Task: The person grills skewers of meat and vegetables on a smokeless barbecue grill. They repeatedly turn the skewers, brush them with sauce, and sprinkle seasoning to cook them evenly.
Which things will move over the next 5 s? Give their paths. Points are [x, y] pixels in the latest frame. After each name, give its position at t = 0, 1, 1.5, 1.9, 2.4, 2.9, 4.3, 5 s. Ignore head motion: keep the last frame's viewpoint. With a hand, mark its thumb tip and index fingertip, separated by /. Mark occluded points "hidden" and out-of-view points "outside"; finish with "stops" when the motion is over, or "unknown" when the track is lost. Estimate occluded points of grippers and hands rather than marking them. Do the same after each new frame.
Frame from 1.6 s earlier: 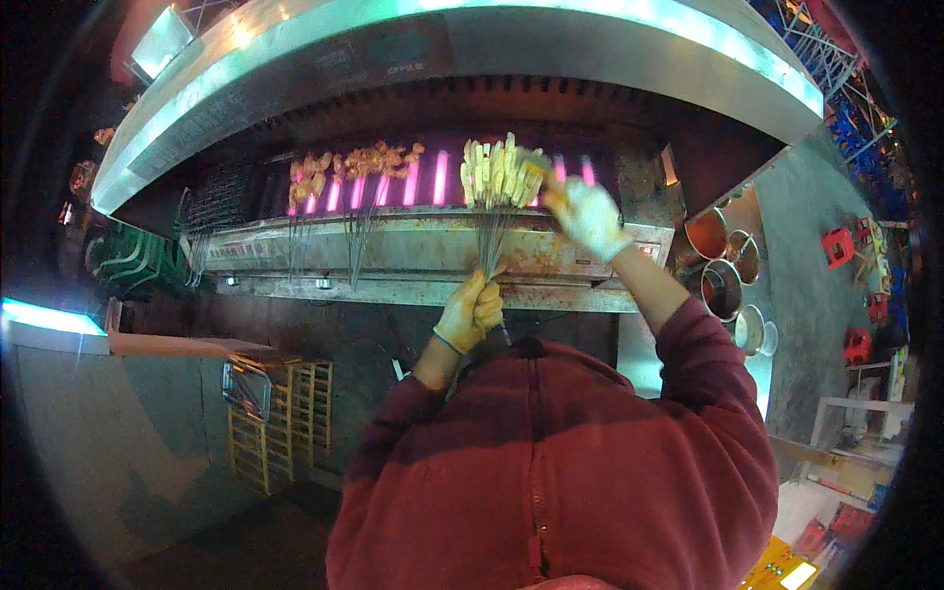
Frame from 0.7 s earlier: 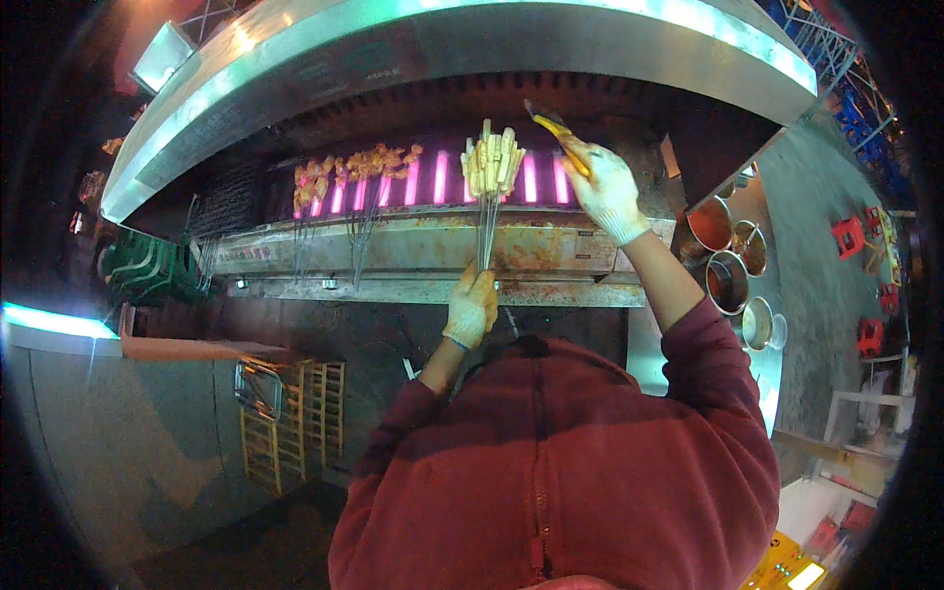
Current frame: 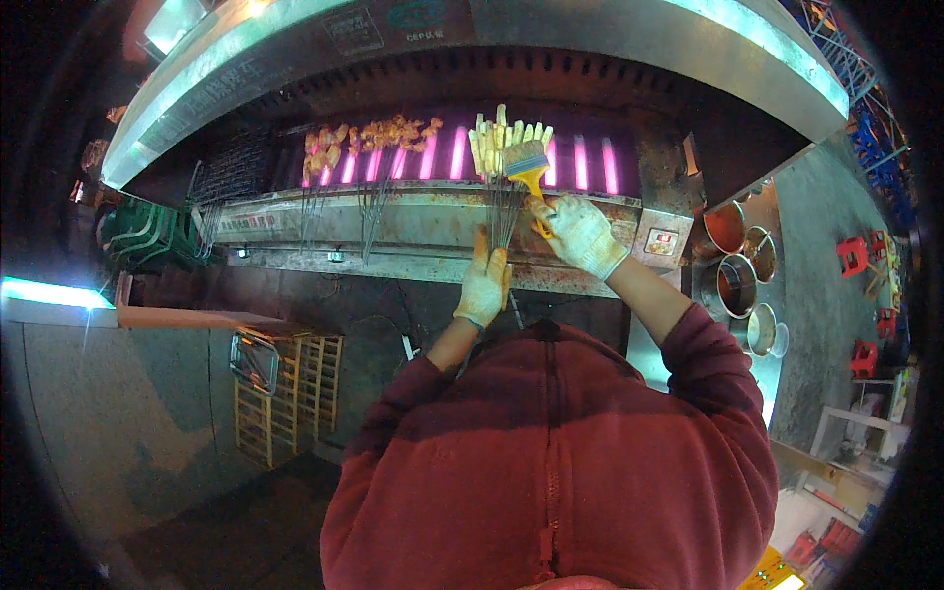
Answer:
bunch of pale green vegetable skewers: [504, 158] [500, 155] [507, 156] [516, 156] [532, 163] [520, 156] [511, 151] [542, 157]
yellow-handled basting brush: [531, 178] [525, 179] [656, 253] [731, 299] [726, 293] stops
left hand: [501, 250]/[482, 226] [491, 258]/[487, 242] [491, 257]/[467, 239] [488, 254]/[474, 235] [517, 277]/[514, 261] [523, 260]/[514, 242] [520, 256]/[522, 255] [533, 252]/[541, 262]
right hand: [546, 229]/[536, 205] [540, 238]/[524, 207] [645, 298]/[650, 282] [727, 328]/[737, 307] [511, 235]/[499, 237] [507, 208]/[499, 214] [501, 219]/[497, 222] [539, 222]/[533, 219]

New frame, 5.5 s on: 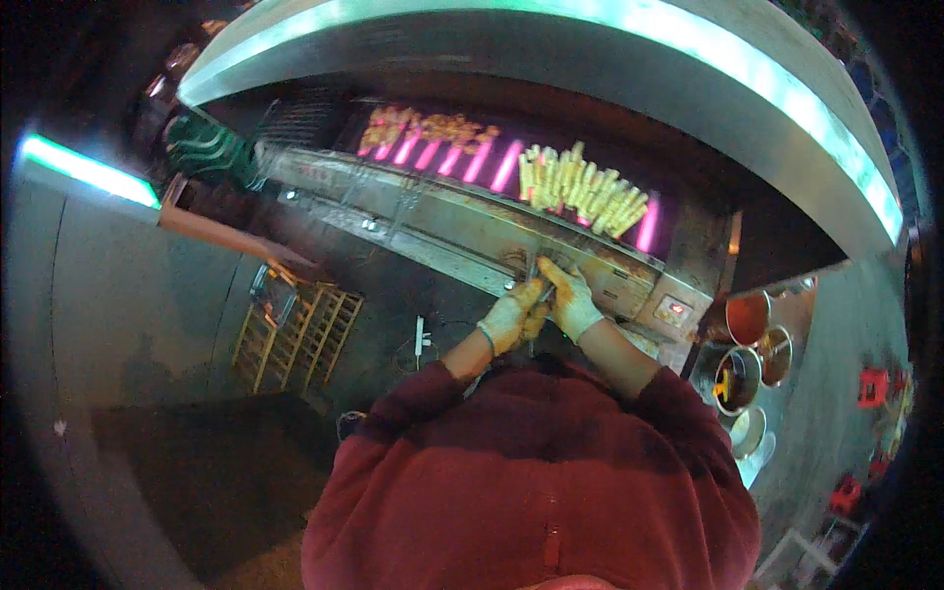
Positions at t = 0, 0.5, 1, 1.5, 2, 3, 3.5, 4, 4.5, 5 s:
bunch of small-piece meat skewers: [450, 136] [450, 136] [469, 125] [457, 135] stops
left hand: [536, 278]/[543, 299] [430, 216]/[395, 189] [417, 213]/[411, 197] [423, 204]/[442, 207] [407, 215]/[404, 207] [363, 182]/[384, 181] [333, 185]/[338, 183] [546, 268]/[557, 284] [542, 279]/[536, 299] [535, 273]/[542, 291]
right hand: [543, 261]/[539, 256] [555, 255]/[542, 252] [564, 258]/[553, 254] [575, 261]/[563, 258] [575, 260]/[565, 254] [583, 264]/[573, 255] [574, 256]/[559, 247] [550, 251]/[537, 250] [558, 257]/[547, 250] [547, 256]/[544, 245]

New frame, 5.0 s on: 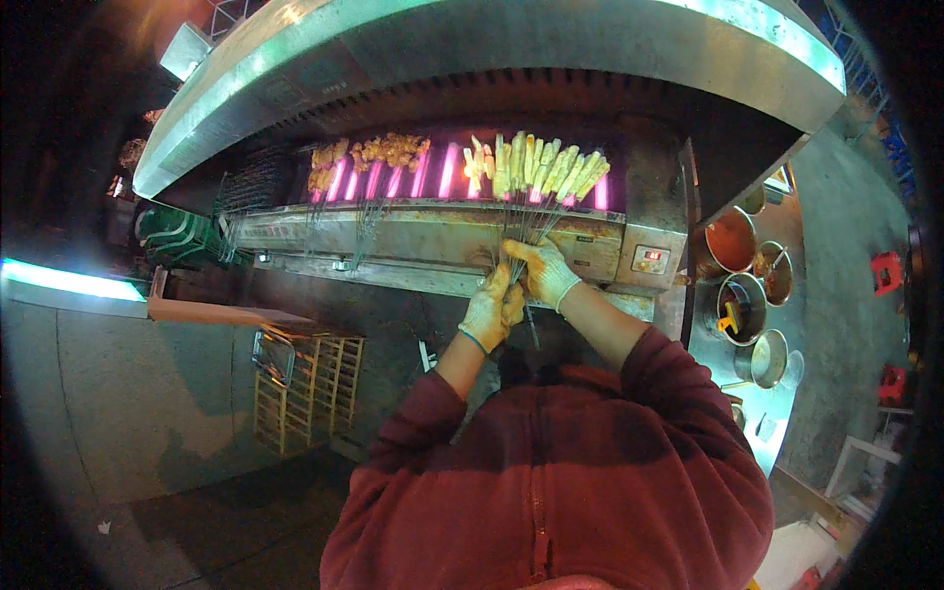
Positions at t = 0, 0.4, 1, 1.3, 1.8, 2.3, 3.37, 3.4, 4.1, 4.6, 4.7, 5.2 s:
left hand: [501, 264]/[514, 280] [508, 261]/[516, 274] [520, 268]/[522, 276] [526, 268]/[527, 274] [524, 272]/[521, 274] [495, 249]/[496, 259] [513, 266]/[511, 271] [515, 266]/[512, 271] [508, 264]/[508, 276] [481, 263]/[491, 272] [480, 263]/[488, 271] [494, 281]/[480, 270]
right hand: [509, 244]/[504, 234] [514, 245]/[511, 235] [527, 253]/[522, 244] [526, 253]/[522, 237] [532, 252]/[523, 251] [507, 242]/[495, 244] [520, 251]/[517, 243] [520, 250]/[517, 242] [511, 250]/[503, 246] [500, 249]/[494, 243] [499, 260]/[495, 251] [486, 257]/[479, 256]

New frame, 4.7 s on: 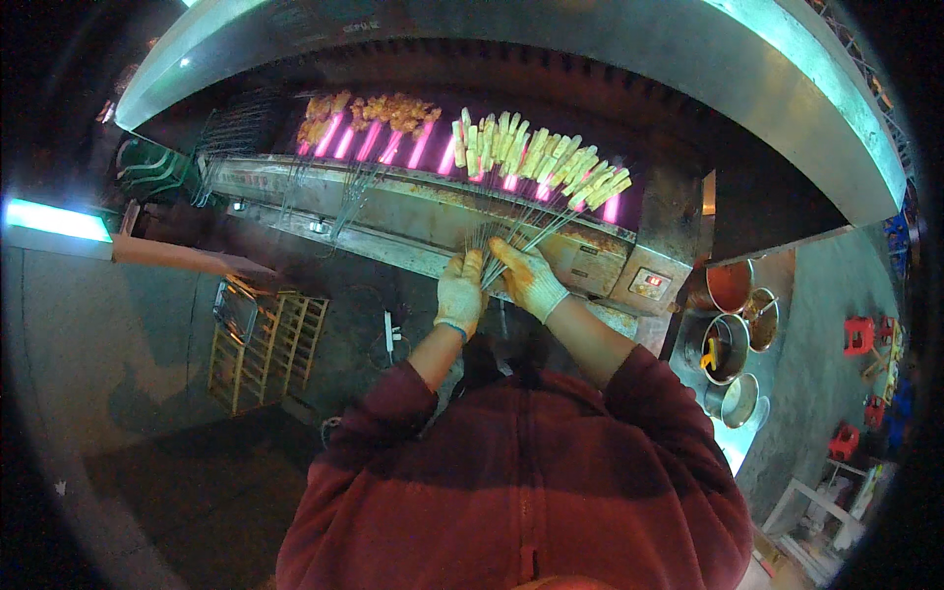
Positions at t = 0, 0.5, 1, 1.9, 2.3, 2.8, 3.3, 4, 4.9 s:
bunch of pale green vegetable skewers: [534, 162] [544, 165] [551, 154] [526, 159] [530, 162] [537, 164] [537, 166] [530, 162] [547, 165]
left hand: [475, 251]/[481, 260] [485, 272]/[472, 256] [492, 275]/[477, 248] [510, 247]/[513, 255] [503, 257]/[501, 261] [508, 262]/[514, 270] [500, 264]/[510, 278] [509, 275]/[510, 283] [499, 271]/[507, 281]
right hand: [494, 249]/[491, 238] [483, 245]/[474, 242] [476, 246]/[483, 245] [520, 225]/[518, 225] [511, 236]/[509, 230] [523, 246]/[523, 237] [518, 252]/[513, 245] stops

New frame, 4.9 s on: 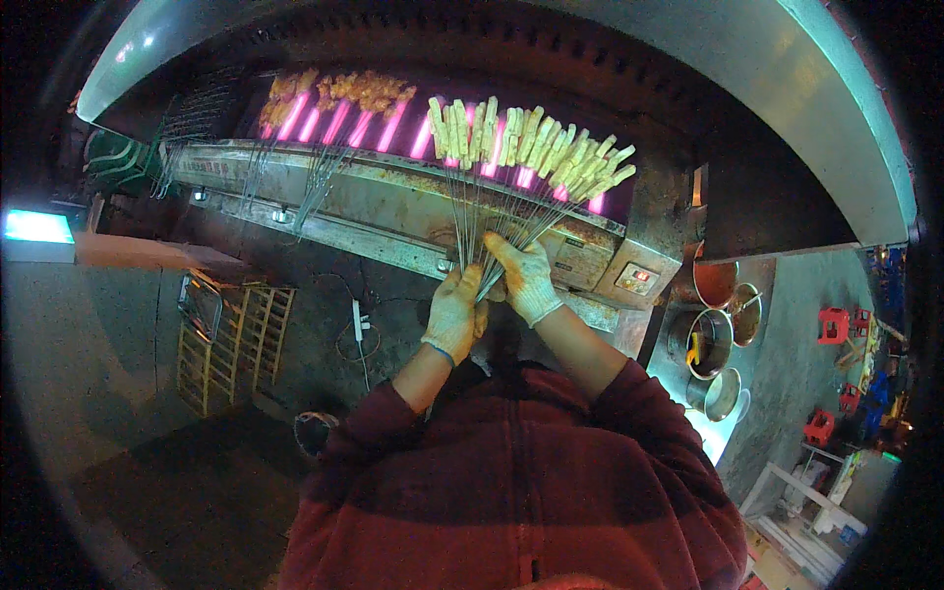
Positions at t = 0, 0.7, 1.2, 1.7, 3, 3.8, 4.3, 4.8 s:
bunch of pale green vegetable skewers: [525, 152] [513, 146] [524, 148] [523, 145] [519, 148] [520, 149] [529, 158] [525, 133]
left hand: [475, 267]/[483, 277] [483, 272]/[494, 285] [487, 274]/[500, 290] [500, 283]/[504, 295] [475, 253]/[484, 273] [483, 264]/[486, 279] [472, 286]/[451, 260] [483, 274]/[473, 253]
right hand: [488, 241]/[488, 233] [485, 246]/[479, 228] [494, 250]/[490, 234] [493, 256]/[489, 244] [491, 247]/[484, 243] [489, 253]/[485, 244] [465, 252]/[457, 248] [457, 256]/[476, 240]

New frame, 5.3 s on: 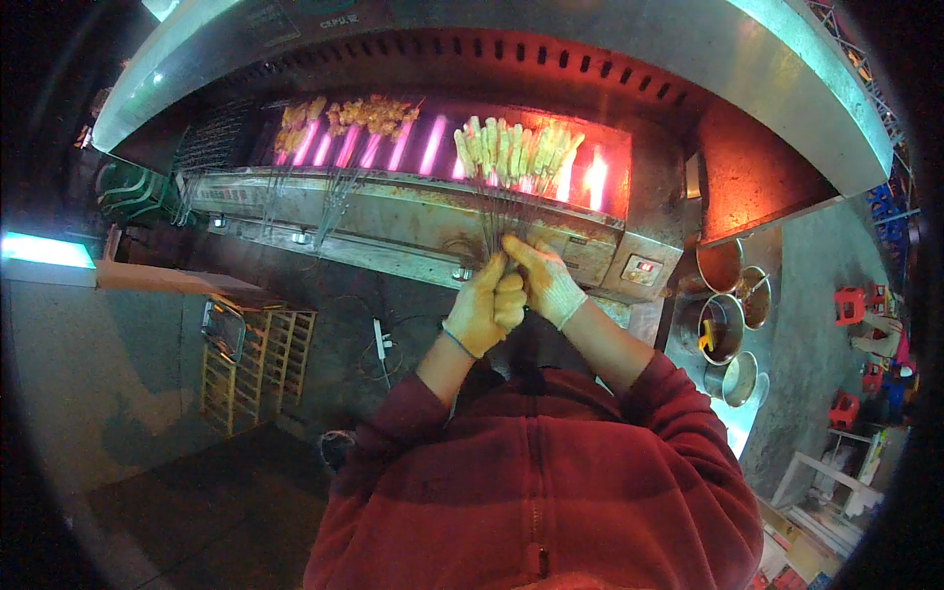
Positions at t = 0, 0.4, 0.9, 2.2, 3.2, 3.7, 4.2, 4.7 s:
bunch of pale green vegetable skewers: [515, 159] [515, 156] [519, 159] [530, 162] stops
left hand: [496, 255]/[502, 273] [497, 256]/[506, 267] [499, 263]/[507, 282] [416, 253]/[390, 230] [344, 191]/[369, 191] [344, 192]/[365, 196] [311, 199]/[280, 175] [292, 201]/[272, 181]
right hand: [511, 238]/[503, 235] [512, 238]/[505, 235] [517, 246]/[508, 248] [487, 248]/[479, 247] [506, 243]/[492, 236] [511, 244]/[500, 240] stops

